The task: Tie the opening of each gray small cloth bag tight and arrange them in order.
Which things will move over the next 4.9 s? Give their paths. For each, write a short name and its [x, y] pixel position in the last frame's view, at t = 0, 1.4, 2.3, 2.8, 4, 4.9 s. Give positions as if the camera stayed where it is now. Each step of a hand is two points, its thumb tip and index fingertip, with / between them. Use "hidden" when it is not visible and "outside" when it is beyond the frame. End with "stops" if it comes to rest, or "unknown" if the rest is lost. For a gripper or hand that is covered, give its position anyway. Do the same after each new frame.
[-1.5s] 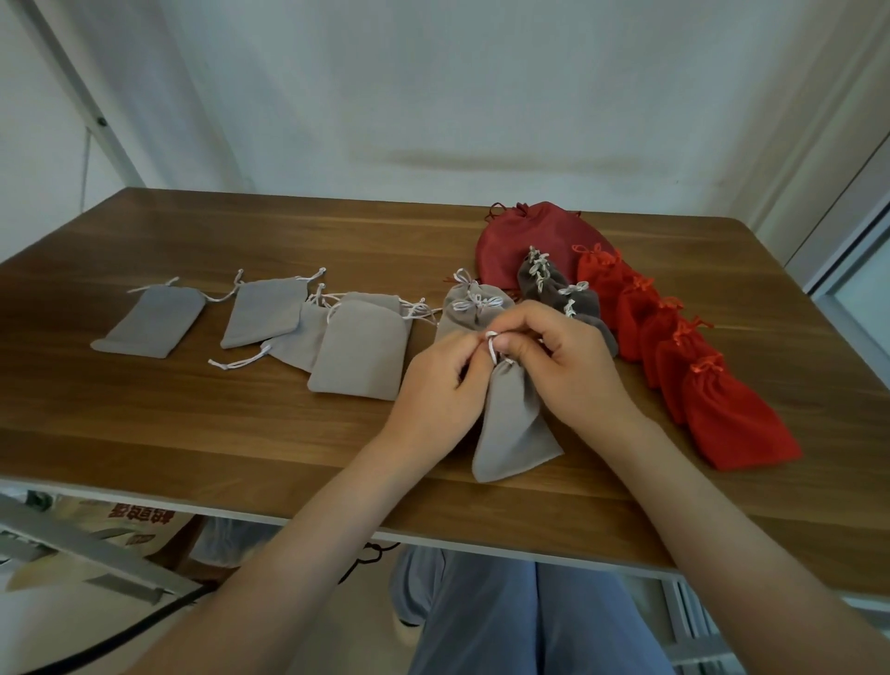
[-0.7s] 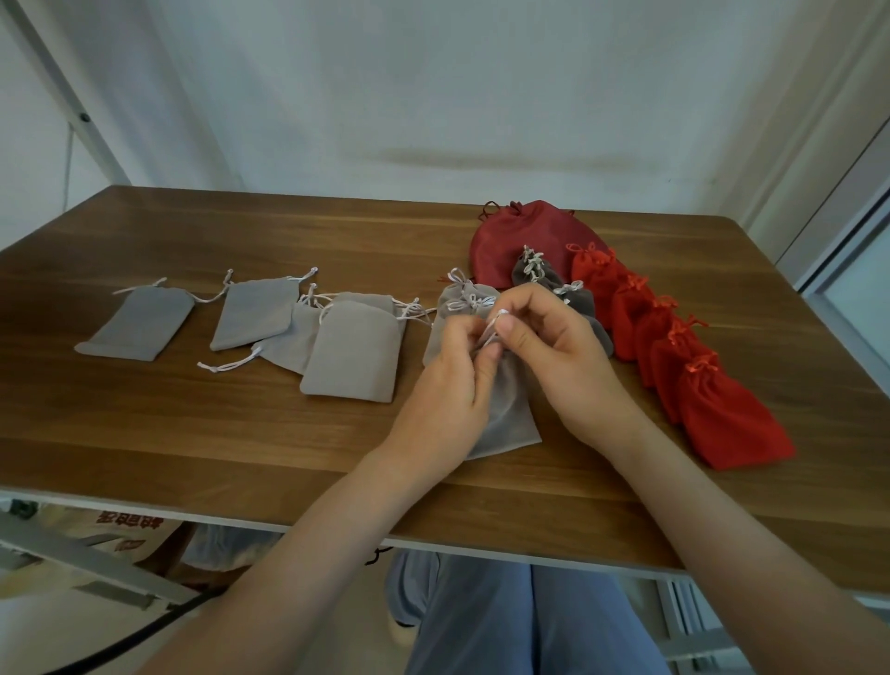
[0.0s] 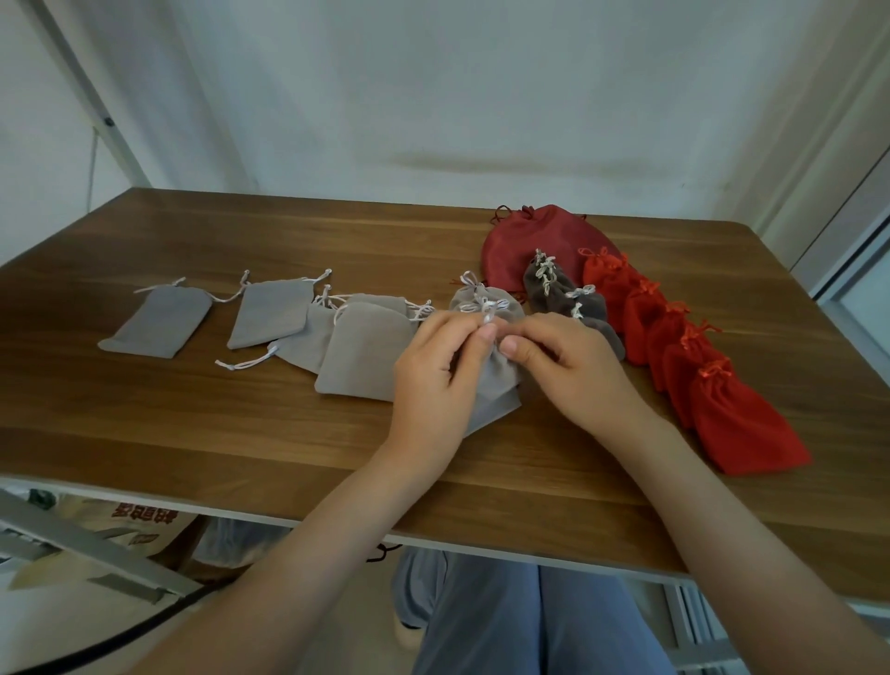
light gray drawstring bag: [494, 385] [498, 400] [506, 415] [497, 400] [508, 416] [509, 418]
left hand: [484, 324]/[497, 317] [495, 331]/[497, 348] [505, 338]/[516, 358] [493, 332]/[505, 335] [500, 352]/[509, 350] [485, 350]/[485, 363]
right hand: [503, 336]/[492, 349] [502, 349]/[494, 320] [525, 330]/[511, 337] [500, 343]/[494, 332] [493, 353]/[492, 367] [493, 352]/[475, 346]

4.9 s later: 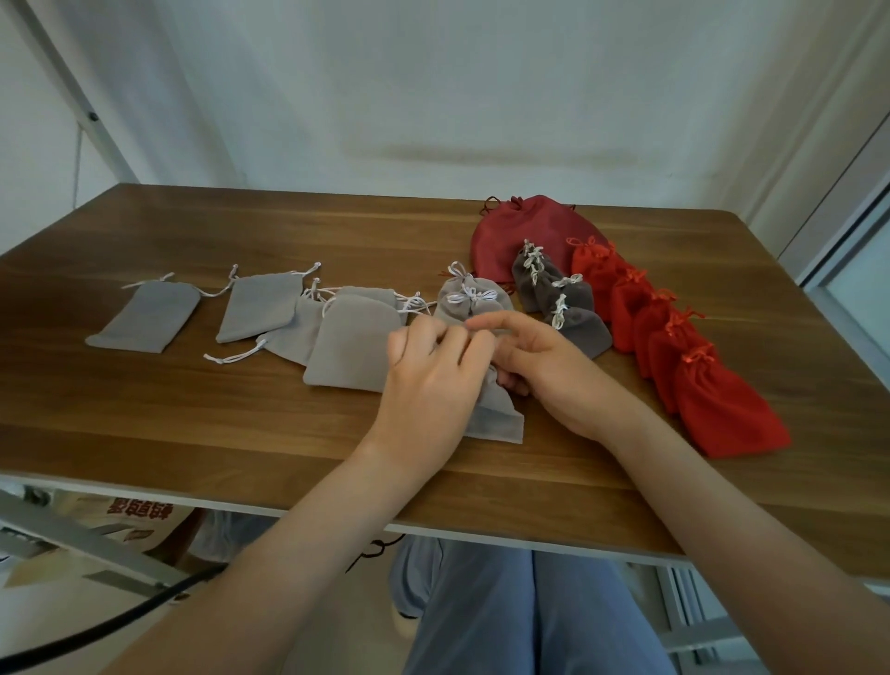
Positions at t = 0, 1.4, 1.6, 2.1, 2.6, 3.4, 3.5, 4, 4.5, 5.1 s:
light gray drawstring bag: [494, 405] [480, 398] [502, 368] [498, 369] [473, 350] [432, 346] stops
light gray drawstring bag: [352, 342] [352, 342] [352, 342] [352, 342] [352, 342] [361, 367] [373, 372] [477, 373] [518, 381] [482, 379]
left hand: [471, 340]/[472, 353] [465, 327]/[460, 332] [443, 340]/[462, 330] [456, 326]/[458, 337] [439, 323]/[436, 287] [381, 319]/[368, 315] [394, 322]/[378, 316] [448, 279]/[450, 305] [466, 290]/[472, 301] [479, 312]/[461, 281]
right hand: [480, 341]/[462, 336] [488, 328]/[485, 339] [512, 309]/[513, 320] [519, 307]/[523, 282] [466, 369]/[459, 340] [421, 345]/[417, 270] [404, 336]/[414, 240] [493, 304]/[473, 299] [550, 303]/[526, 313] [512, 361]/[478, 338]

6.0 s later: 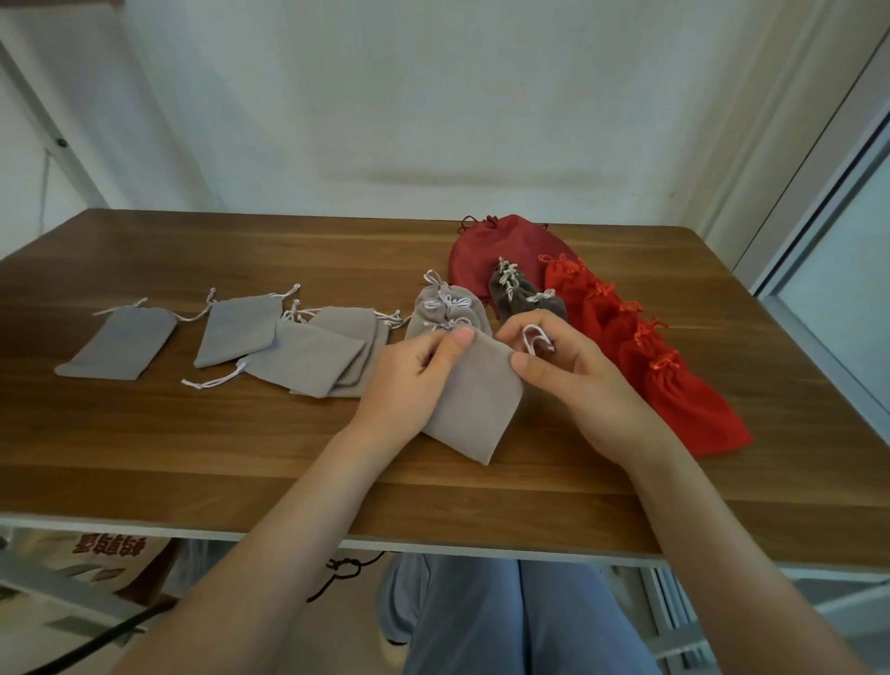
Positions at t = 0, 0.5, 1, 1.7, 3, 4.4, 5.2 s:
light gray drawstring bag: [474, 394] [482, 390] [502, 405] [499, 375] [497, 392] [475, 422] [463, 447]
left hand: [466, 326]/[470, 362] [452, 323]/[447, 369] [463, 328]/[443, 378] [457, 316]/[452, 362] [467, 325]/[478, 338] [435, 311]/[434, 307] [450, 315]/[441, 315]
right hand: [510, 356]/[493, 348] [520, 331]/[524, 363] [543, 323]/[526, 345] [552, 301]/[525, 276] [465, 323]/[467, 321] [442, 367]/[460, 389] [456, 332]/[438, 330]

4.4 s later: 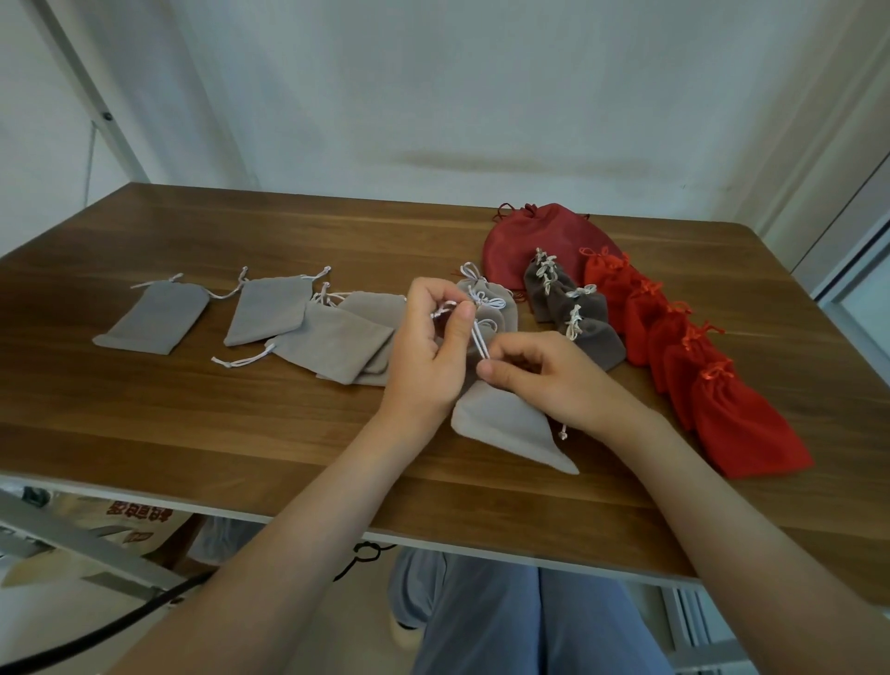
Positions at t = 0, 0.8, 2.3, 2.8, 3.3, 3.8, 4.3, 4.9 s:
light gray drawstring bag: [506, 422] [492, 448] [526, 417] [498, 398] [494, 400] [494, 403] stops
left hand: [471, 302]/[470, 298] [487, 308]/[477, 307] [515, 341]/[525, 359] [486, 306]/[506, 329] [475, 309]/[474, 297] [479, 314]/[502, 318] [507, 321]/[513, 336] [490, 319]/[496, 335]
right hand: [474, 362]/[491, 385] [491, 326]/[472, 323] [509, 315]/[503, 314] [482, 340]/[494, 322] [511, 317]/[520, 350] [501, 331]/[478, 336] [505, 336]/[505, 305] [504, 329]/[500, 335]

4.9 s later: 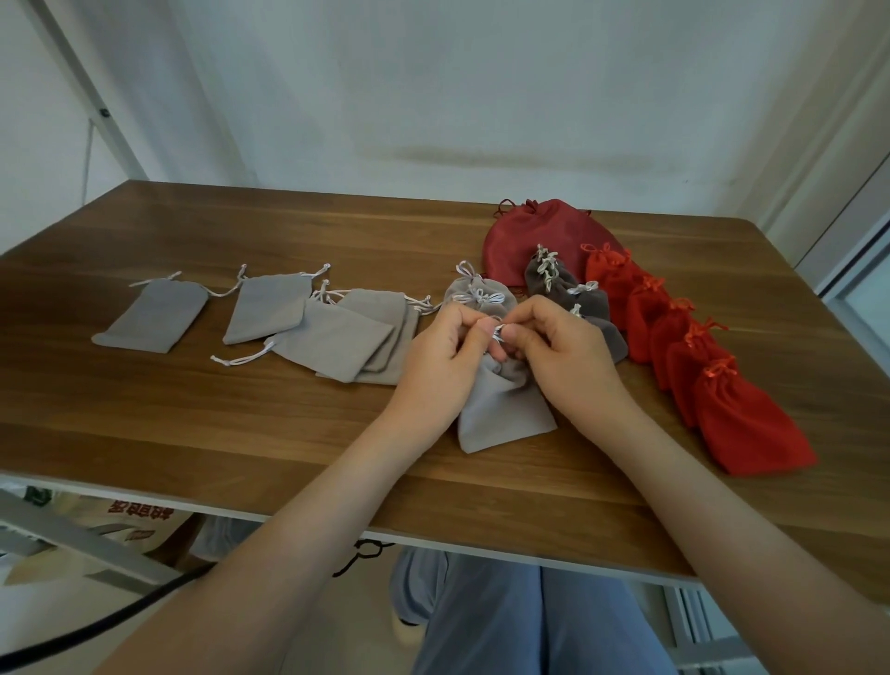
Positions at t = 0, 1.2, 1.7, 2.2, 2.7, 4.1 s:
light gray drawstring bag: [502, 404] [482, 391] [512, 398] [517, 401] [518, 401] [505, 408]
left hand: [491, 316]/[497, 332] [477, 301]/[497, 309] [497, 317]/[509, 324] [484, 334]/[481, 340] [485, 324]/[487, 336] [479, 321]/[488, 325]
right hand: [504, 326]/[501, 333] [482, 341]/[475, 346] [503, 323]/[501, 339] [501, 328]/[500, 353] [503, 319]/[490, 323] [498, 331]/[503, 350]

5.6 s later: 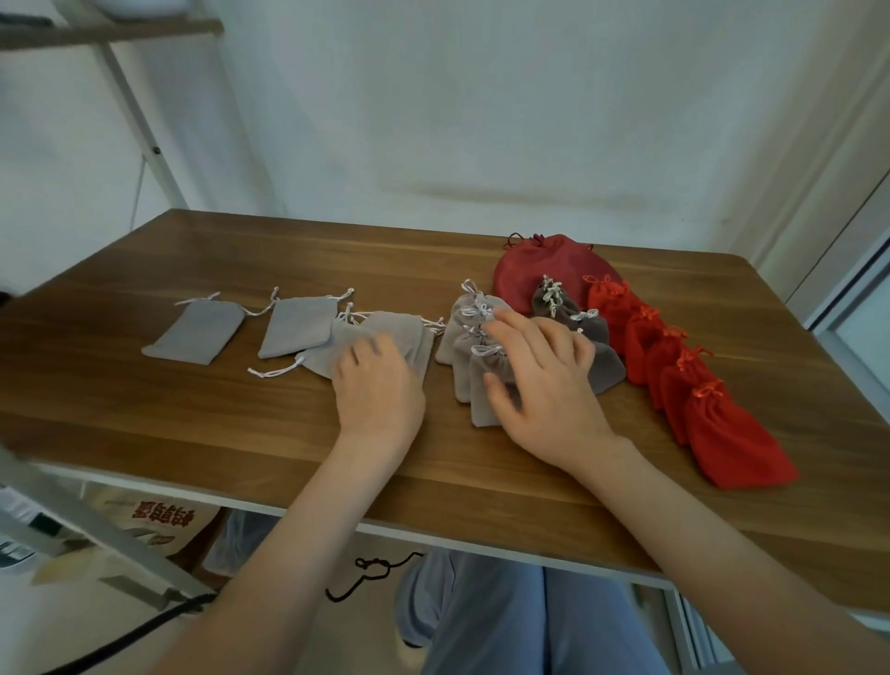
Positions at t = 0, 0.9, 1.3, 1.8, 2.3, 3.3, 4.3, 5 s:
light gray drawstring bag: [491, 391] [500, 411] [500, 411] [500, 411] [500, 411] [500, 411] hidden hidden
light gray drawstring bag: [335, 351] [375, 351] [433, 307] [507, 346] [503, 397] [546, 412] [503, 427] [519, 435]
left hand: [402, 362]/[384, 346] [406, 357]/[383, 346] [419, 334]/[419, 333] [458, 295]/[476, 324] [462, 312]/[457, 366] [490, 328]/[493, 363] [487, 333]/[498, 359] [518, 363]/[515, 384]
right hand: [491, 374]/[484, 328] [427, 360]/[408, 334] [447, 297]/[433, 299] [509, 337]/[506, 289] [547, 331]/[532, 351] [531, 345]/[527, 355] [516, 351]/[518, 359] [509, 352]/[520, 355]

